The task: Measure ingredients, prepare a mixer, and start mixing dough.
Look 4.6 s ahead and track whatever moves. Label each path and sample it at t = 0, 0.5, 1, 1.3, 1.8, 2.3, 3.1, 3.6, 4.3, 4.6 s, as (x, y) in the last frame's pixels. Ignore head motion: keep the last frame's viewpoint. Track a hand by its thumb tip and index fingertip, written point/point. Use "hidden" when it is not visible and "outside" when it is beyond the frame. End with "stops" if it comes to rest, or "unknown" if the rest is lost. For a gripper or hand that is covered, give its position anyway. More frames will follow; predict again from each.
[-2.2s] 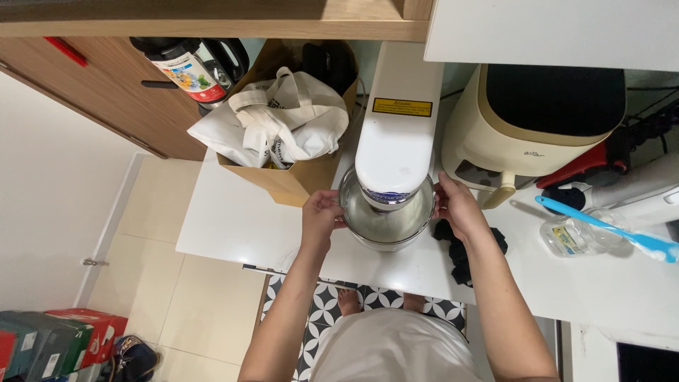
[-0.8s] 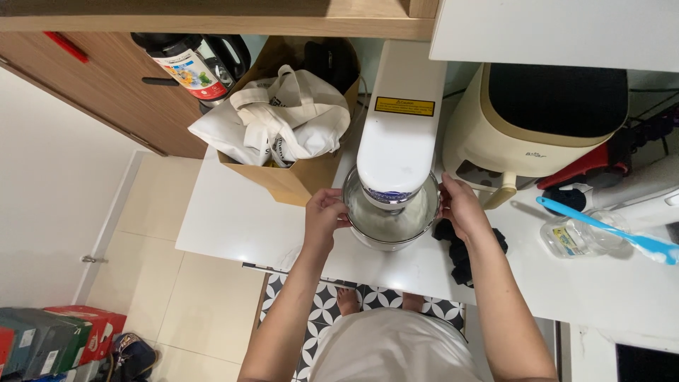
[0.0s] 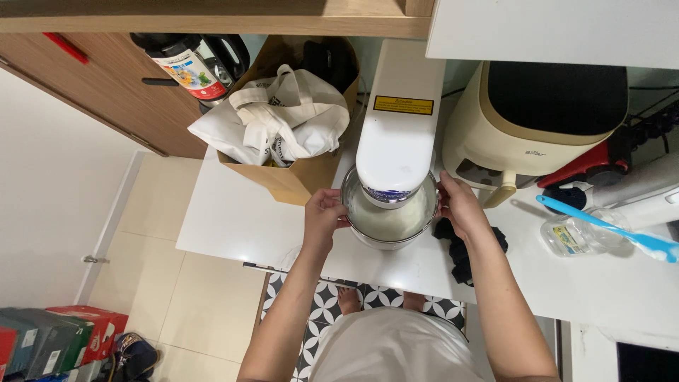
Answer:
left hand: (345, 209)/(343, 193) (344, 209)/(342, 194) (346, 209)/(343, 194) (346, 209)/(344, 194) (345, 206)/(342, 191) (344, 205)/(342, 191) (348, 207)/(342, 221) (351, 207)/(349, 219) (347, 208)/(346, 219) (348, 202)/(343, 189)
right hand: (445, 172)/(436, 190) (443, 172)/(436, 191) (445, 172)/(436, 190) (446, 171)/(436, 187) (445, 168)/(435, 184) (443, 168)/(433, 184) (444, 169)/(438, 186) (433, 139)/(431, 135) (453, 160)/(441, 172) (450, 178)/(436, 186)

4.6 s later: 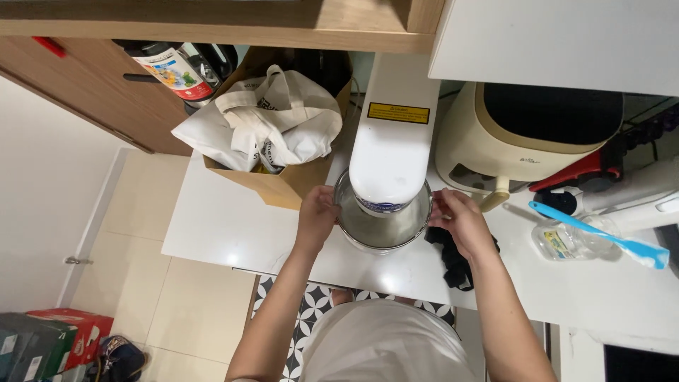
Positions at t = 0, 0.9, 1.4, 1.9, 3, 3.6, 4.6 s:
right hand: (446, 189)/(431, 196) (438, 196)/(432, 196) stops

